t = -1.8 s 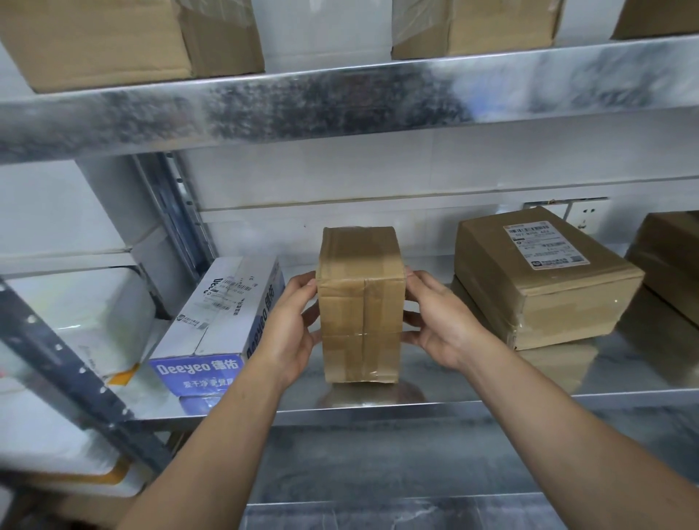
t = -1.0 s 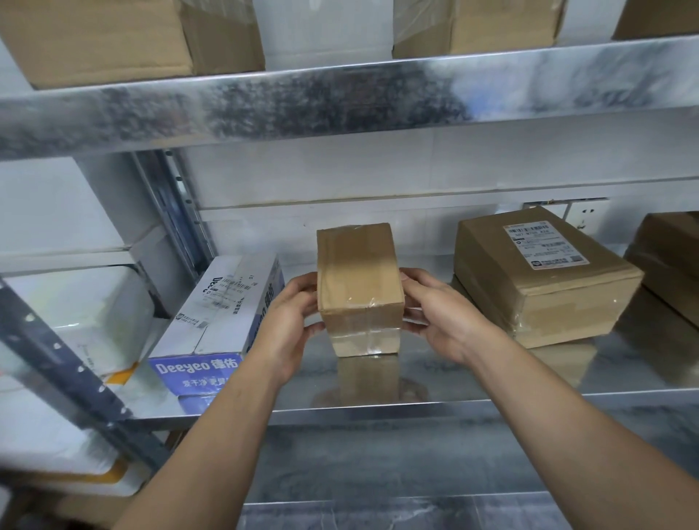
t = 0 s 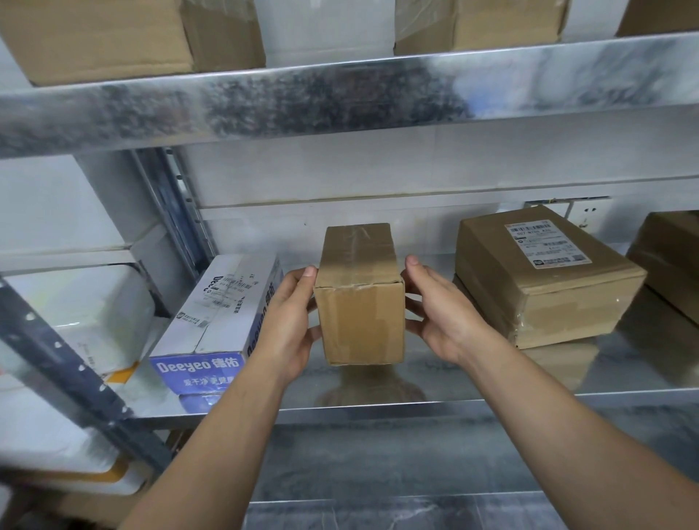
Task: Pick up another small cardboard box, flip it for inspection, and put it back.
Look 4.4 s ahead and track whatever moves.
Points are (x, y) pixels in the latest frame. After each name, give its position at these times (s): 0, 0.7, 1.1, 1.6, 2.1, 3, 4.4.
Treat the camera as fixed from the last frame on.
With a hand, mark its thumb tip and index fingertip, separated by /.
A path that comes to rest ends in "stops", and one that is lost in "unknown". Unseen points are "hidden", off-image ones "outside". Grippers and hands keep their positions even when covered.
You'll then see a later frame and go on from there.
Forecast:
small cardboard box with 7786 label: (359, 293) (362, 298) (369, 300) (363, 288) (360, 296) (367, 328) (362, 309)
left hand: (313, 267)/(325, 272) (317, 280)/(325, 284) (322, 308)/(329, 298) (325, 286)/(337, 290) (327, 285)/(333, 281) (344, 310)/(341, 312) (339, 303)/(335, 298)
right hand: (404, 259)/(392, 276) (397, 265)/(385, 278) (398, 275)/(394, 277) (406, 278)/(394, 273) (404, 280)/(388, 282) (378, 304)/(387, 312) (389, 281)/(386, 289)

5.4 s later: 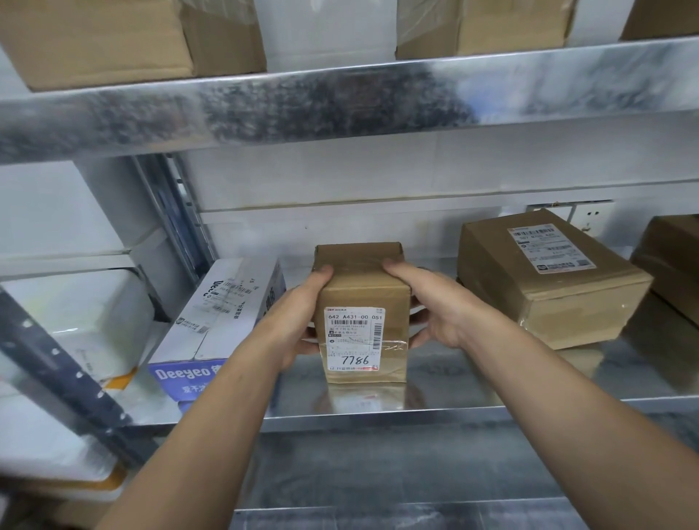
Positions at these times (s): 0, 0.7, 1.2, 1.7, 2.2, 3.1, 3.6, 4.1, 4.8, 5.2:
small cardboard box with 7786 label: (364, 313) (362, 314) (364, 298) (360, 308) (368, 319) (368, 328) (361, 314) (352, 320) (360, 333) (359, 330)
left hand: (332, 264)/(343, 295) (331, 277)/(340, 296) (326, 267)/(336, 283) (306, 260)/(337, 291) (343, 309)/(342, 309) (347, 319)/(344, 321) (308, 309)/(322, 324) (314, 298)/(331, 306) (339, 305)/(342, 314) (337, 307)/(341, 313)
right hand: (377, 264)/(381, 286) (378, 273)/(380, 288) (386, 249)/(386, 267) (404, 249)/(395, 272) (381, 303)/(397, 290) (375, 313)/(382, 312) (394, 308)/(383, 307) (386, 301)/(377, 303) (360, 307)/(363, 325) (361, 307)/(362, 321)

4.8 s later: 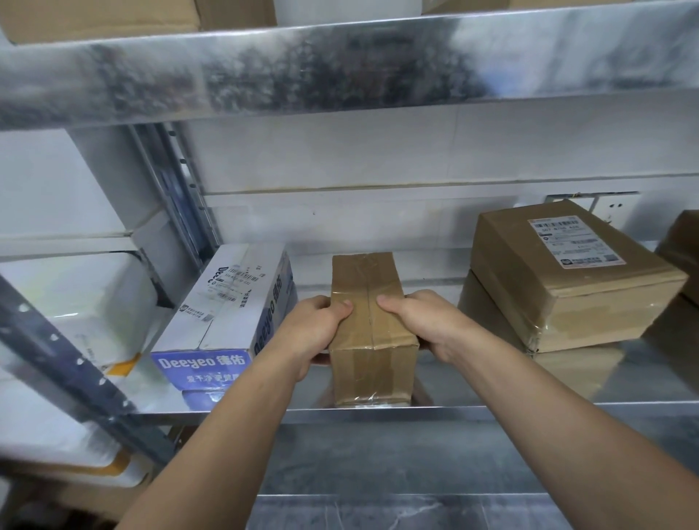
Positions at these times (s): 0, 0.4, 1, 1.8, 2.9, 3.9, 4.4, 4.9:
small cardboard box with 7786 label: (371, 326) (370, 323) (365, 306) (367, 312) (377, 311) (381, 313) (374, 310) (375, 308)
left hand: (351, 297)/(353, 306) (349, 298)/(352, 304) (309, 246)/(333, 279) (347, 274)/(342, 284) (351, 283)/(347, 293) (350, 294)/(357, 292) (330, 312)/(350, 317) (330, 304)/(346, 294)
right hand: (372, 298)/(375, 317) (374, 299)/(374, 314) (412, 237)/(390, 274) (377, 261)/(381, 274) (397, 279)/(400, 286) (392, 296)/(394, 290) (410, 309)/(397, 300) (416, 310)/(402, 295)

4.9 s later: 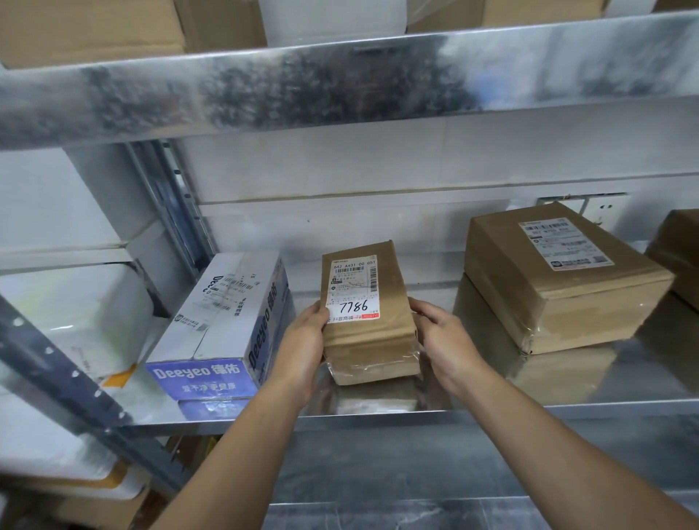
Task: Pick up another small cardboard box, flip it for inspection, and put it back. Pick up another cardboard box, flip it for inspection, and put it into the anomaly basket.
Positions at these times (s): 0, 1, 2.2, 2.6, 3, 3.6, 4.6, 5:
small cardboard box with 7786 label: (368, 314) (370, 312) (383, 307) stops
left hand: (324, 311)/(340, 300) (331, 297)/(353, 301) (386, 226)/(374, 217) (515, 266)/(488, 273) (529, 270)/(551, 287) (511, 279)/(545, 290) (518, 274)/(522, 260) (520, 271)/(523, 258)
right hand: (410, 315)/(396, 300) (403, 288)/(378, 306) (477, 239)/(462, 249) (687, 213)/(657, 218) (645, 255)/(598, 272) (640, 255)/(589, 279) (633, 255)/(597, 271) (642, 248)/(605, 265)

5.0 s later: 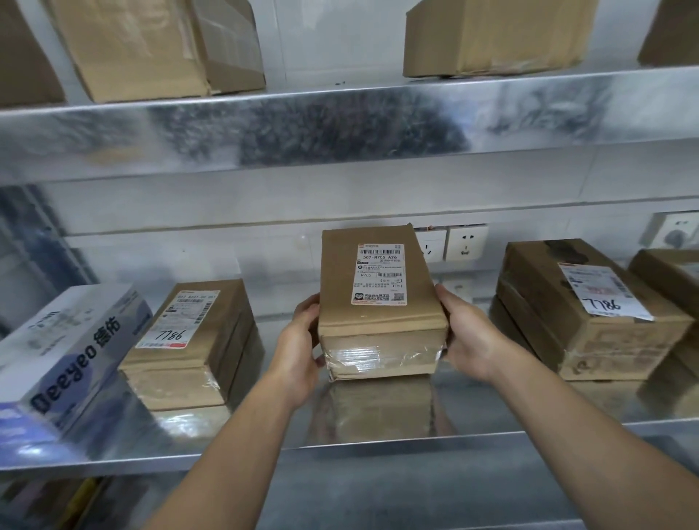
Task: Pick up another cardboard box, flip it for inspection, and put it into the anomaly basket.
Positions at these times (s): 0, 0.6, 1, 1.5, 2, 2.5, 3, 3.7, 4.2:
larger cardboard box with printed label and crushed corner: (381, 303) (379, 287) (378, 305) (376, 311) (376, 290) (373, 274) (377, 299) (374, 302) (372, 295)
left hand: (321, 307)/(333, 293) (312, 318)/(319, 280) (306, 292)/(331, 295) (309, 301)/(330, 302) (307, 298)/(330, 301) (292, 271)/(326, 278) (309, 285)/(342, 292) (304, 290)/(333, 298) (299, 277)/(313, 282)
right hand: (436, 284)/(407, 300) (442, 264)/(419, 277) (429, 267)/(404, 283) (425, 278)/(401, 288) (433, 283)/(420, 294) (436, 259)/(417, 265) (425, 265)/(417, 271) (429, 277)/(413, 275) (435, 255)/(411, 271)

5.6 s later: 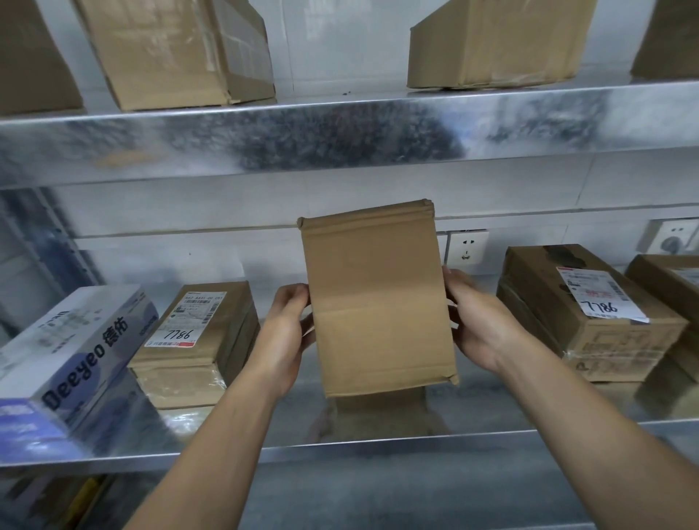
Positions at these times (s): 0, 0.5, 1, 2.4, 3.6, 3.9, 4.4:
larger cardboard box with printed label and crushed corner: (379, 298) (383, 291) (375, 293) (371, 307) (364, 318) (365, 328) (365, 330)
left hand: (306, 288)/(318, 290) (309, 286)/(311, 268) (305, 291)/(324, 286) (308, 285)/(327, 278) (285, 275)/(320, 280) (286, 277)/(323, 284) (315, 300)/(318, 301)
right hand: (440, 269)/(422, 276) (439, 266)/(420, 277) (443, 289)/(426, 286) (421, 285)/(407, 270) (425, 279)/(410, 265) (435, 271)/(415, 274) (420, 276)/(413, 281)

